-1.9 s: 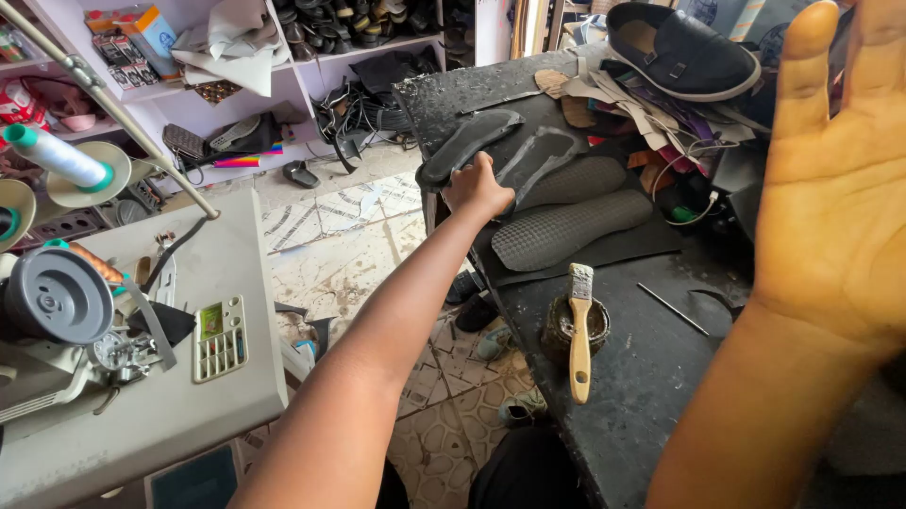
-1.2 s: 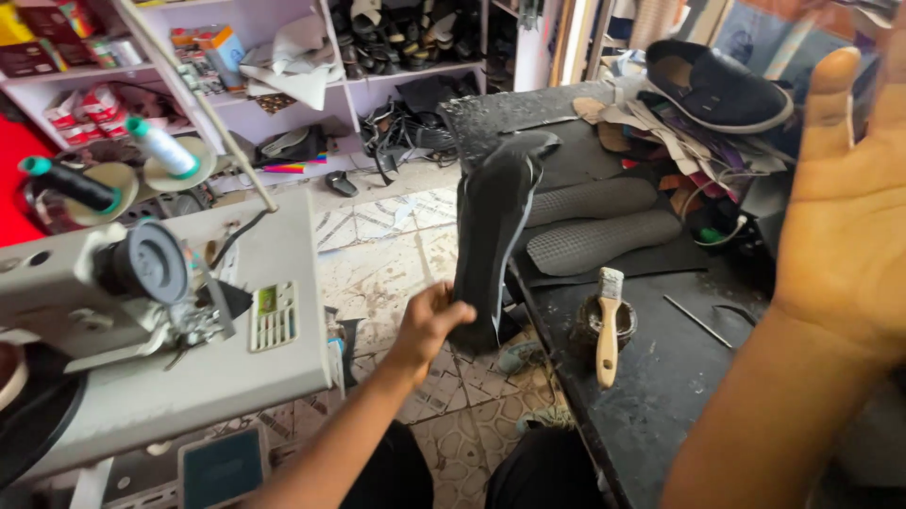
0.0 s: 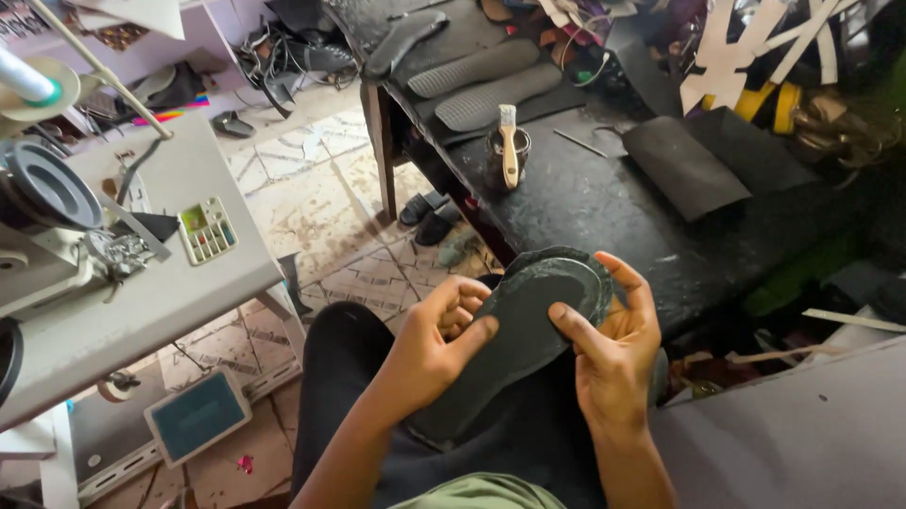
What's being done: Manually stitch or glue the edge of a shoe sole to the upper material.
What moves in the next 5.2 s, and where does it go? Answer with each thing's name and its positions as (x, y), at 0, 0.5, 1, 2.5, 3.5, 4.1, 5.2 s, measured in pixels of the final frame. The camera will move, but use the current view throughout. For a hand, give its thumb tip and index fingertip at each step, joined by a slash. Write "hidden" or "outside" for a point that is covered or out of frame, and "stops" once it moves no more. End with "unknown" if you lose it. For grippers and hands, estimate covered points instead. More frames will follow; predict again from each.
black fabric-covered insole: (512, 344) (551, 355) (623, 304) (617, 308) (610, 307) (600, 309) (581, 304)
left hand: (494, 327)/(491, 305) (560, 322)/(562, 302) (642, 286)/(656, 271) (644, 298)/(648, 275) (648, 281)/(642, 282) (639, 287)/(636, 288) (618, 282)/(616, 287)
right hand: (556, 308)/(593, 252) (610, 337)/(613, 309) (684, 286)/(680, 275) (671, 294)/(666, 276) (667, 322)/(711, 286) (666, 320)/(718, 291) (660, 323)/(709, 292)

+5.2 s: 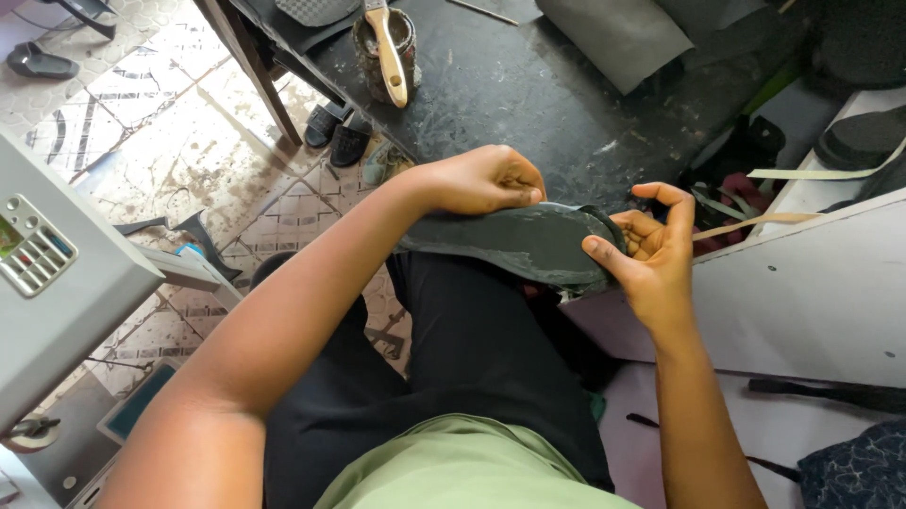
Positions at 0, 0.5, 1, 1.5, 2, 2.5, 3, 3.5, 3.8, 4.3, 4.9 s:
black fabric-covered insole: (503, 238) (508, 247) (508, 252) (508, 253) (521, 255) (524, 257) stops
left hand: (537, 202)/(538, 205) (564, 207)/(548, 211) (533, 229)/(545, 219) (553, 224)/(543, 211) (561, 252)/(567, 222) (564, 255)/(569, 222) (569, 256)/(575, 222) stops
right hand: (589, 240)/(637, 190) (588, 239)/(634, 189) (587, 241)/(630, 191) (589, 239)/(635, 192) (590, 238)/(593, 207) (592, 232)/(587, 215) (595, 232)/(600, 221) (602, 233)/(597, 217) (603, 241)/(593, 223) (627, 180)/(616, 197) (574, 223)/(595, 226)

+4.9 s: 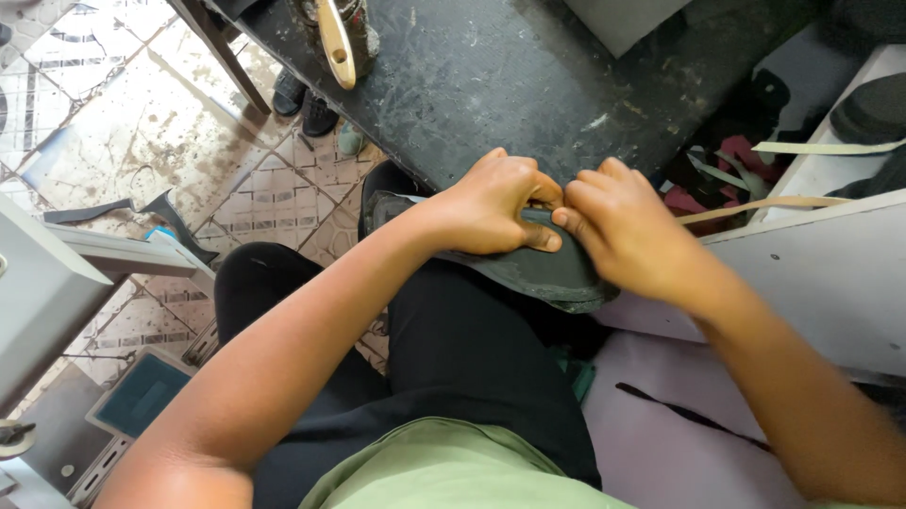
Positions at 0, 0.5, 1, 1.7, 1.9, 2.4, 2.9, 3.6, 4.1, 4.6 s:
black fabric-covered insole: (503, 264) (502, 264) (502, 265) (505, 270) (507, 271) (515, 272) (512, 274) (522, 273) (518, 274) (512, 281)
left hand: (554, 249)/(555, 213) (554, 255)/(552, 217) (551, 260)/(548, 219) (559, 264)/(553, 236) (560, 264)/(554, 238) (569, 262)/(569, 236) (566, 260)/(568, 235) (565, 263)/(568, 236) (572, 262)/(569, 226) (569, 269)/(569, 236)
right hand: (553, 220)/(576, 222) (572, 235)/(575, 238) (559, 231)/(575, 243) (585, 256)/(582, 232) (587, 254)/(583, 229) (589, 248)/(593, 233) (595, 247)/(594, 232) (604, 290)/(587, 254) (590, 219)/(607, 234) (584, 246)/(595, 243)

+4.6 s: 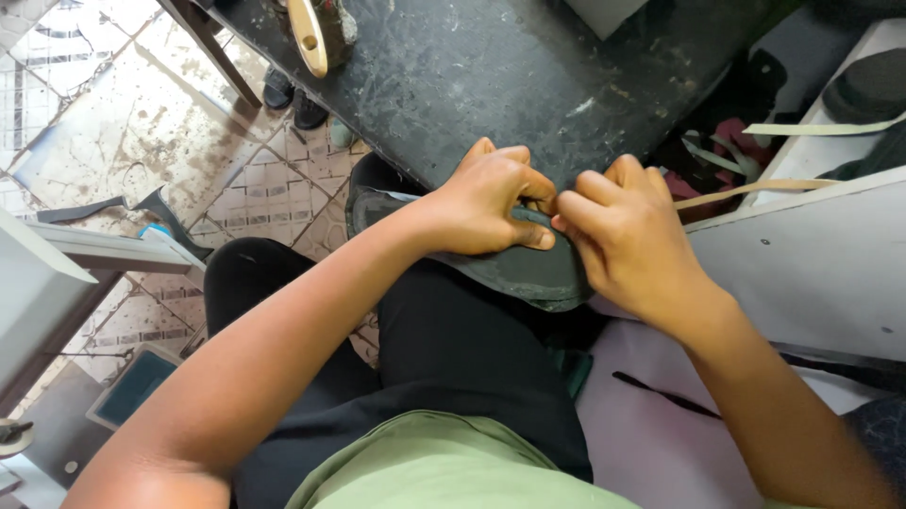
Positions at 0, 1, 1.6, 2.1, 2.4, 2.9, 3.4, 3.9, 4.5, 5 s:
right hand: (558, 227)/(569, 224) (568, 249)/(568, 218) (568, 240)/(573, 229) (559, 263)/(555, 247) (583, 234)/(581, 218) (581, 231)/(577, 218) (566, 230)/(573, 226) (573, 232)/(568, 230) (567, 230)/(573, 232) (574, 250)/(566, 234)

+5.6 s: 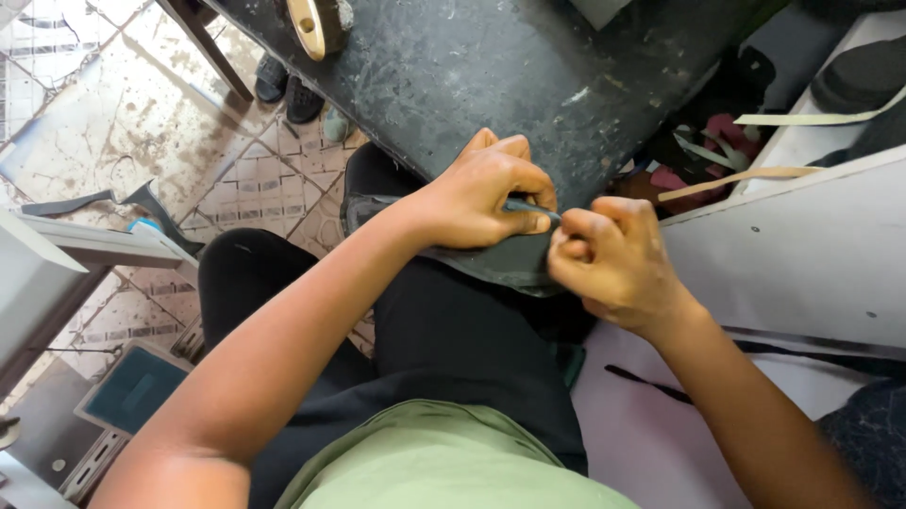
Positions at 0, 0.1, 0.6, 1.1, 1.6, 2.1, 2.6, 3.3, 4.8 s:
right hand: (569, 239)/(554, 241) (559, 266)/(542, 269) (576, 232)/(554, 228) (565, 233)/(575, 209) (573, 229)/(569, 208) (569, 220)/(577, 218) (576, 231)/(569, 217) (578, 238)/(582, 212) (572, 231)/(581, 225)

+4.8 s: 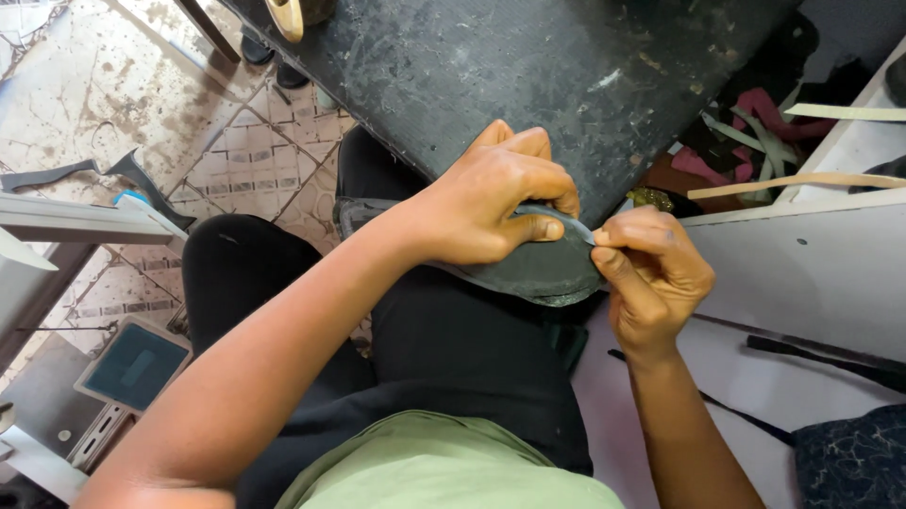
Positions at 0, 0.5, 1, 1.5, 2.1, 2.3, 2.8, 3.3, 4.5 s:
left hand: (557, 242)/(564, 220) (561, 240)/(569, 220) (559, 239)/(567, 217) (563, 238)/(568, 218) (570, 247)/(575, 219) (568, 248)/(576, 215) (566, 254)/(570, 219) (560, 262)/(569, 224) (561, 266)/(568, 233)
right hand: (595, 244)/(606, 239) (600, 247)/(603, 240) (594, 282)/(584, 265) (593, 283)/(594, 253) (605, 236)/(618, 207) (599, 240)/(599, 216) (589, 224)/(603, 226) (589, 248)/(590, 225) (599, 261)/(587, 235)

